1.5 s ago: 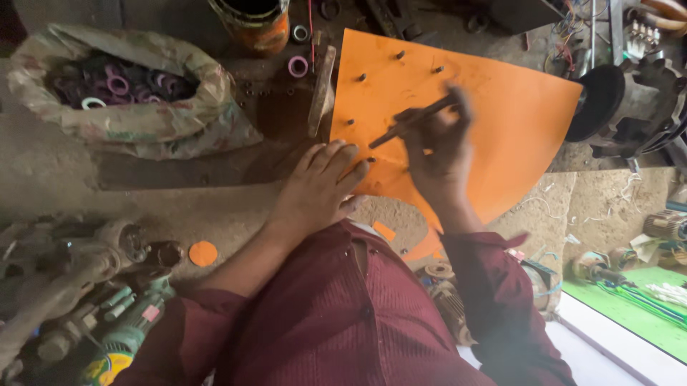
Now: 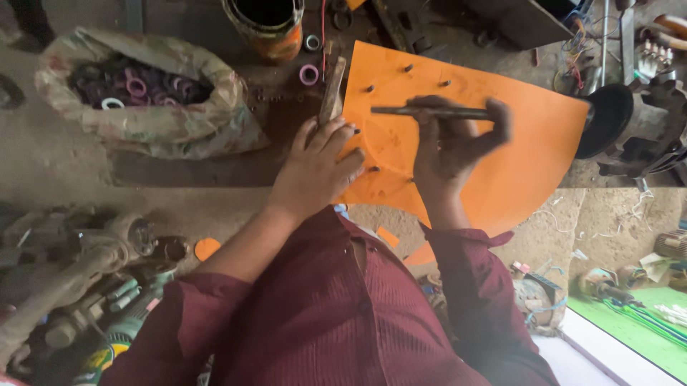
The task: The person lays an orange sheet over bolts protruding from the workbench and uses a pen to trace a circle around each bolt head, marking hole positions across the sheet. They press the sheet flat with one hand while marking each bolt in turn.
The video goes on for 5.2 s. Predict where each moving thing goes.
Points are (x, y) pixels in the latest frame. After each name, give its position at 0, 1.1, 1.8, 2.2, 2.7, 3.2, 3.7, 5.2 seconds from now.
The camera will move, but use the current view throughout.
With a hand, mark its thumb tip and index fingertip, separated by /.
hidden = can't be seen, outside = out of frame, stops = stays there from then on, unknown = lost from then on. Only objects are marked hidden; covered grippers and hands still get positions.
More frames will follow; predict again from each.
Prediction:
dark pen-like metal rod: (434, 113) (409, 109) (406, 116) (428, 121) (404, 125) (406, 128) (420, 132) (448, 138)
left hand: (359, 169)/(353, 155) (357, 169)/(353, 155) (359, 151)/(352, 121) (361, 152)/(351, 119) (359, 150)/(351, 120) (359, 154)/(351, 119) (359, 158)/(351, 120) (363, 159)/(352, 118)
right hand: (420, 109)/(470, 104) (403, 119)/(444, 93) (401, 122)/(443, 96) (422, 119)/(475, 109) (405, 132)/(449, 101) (409, 134)/(452, 101) (411, 138)/(453, 104) (442, 136)/(485, 115)

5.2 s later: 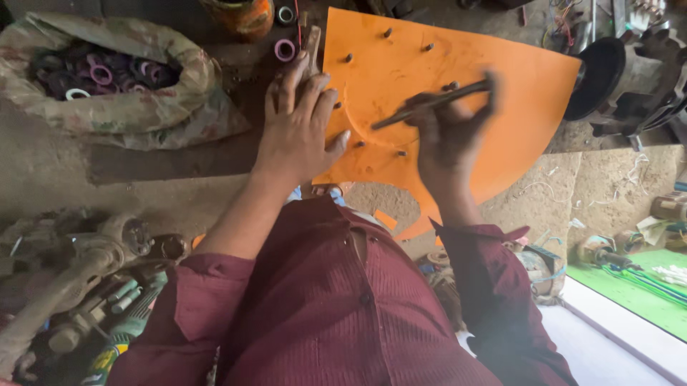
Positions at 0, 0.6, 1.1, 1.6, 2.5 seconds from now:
dark pen-like metal rod: (432, 105) (427, 95) (431, 86) (440, 88) (432, 77)
left hand: (345, 135)/(331, 92) (349, 154)/(345, 130) (352, 175)/(358, 150) (335, 91)/(332, 71) (340, 69)/(347, 58)
right hand: (425, 104)/(468, 78) (415, 99)/(469, 55) (424, 86)/(474, 37) (433, 88)/(496, 56) (437, 74)/(481, 60)

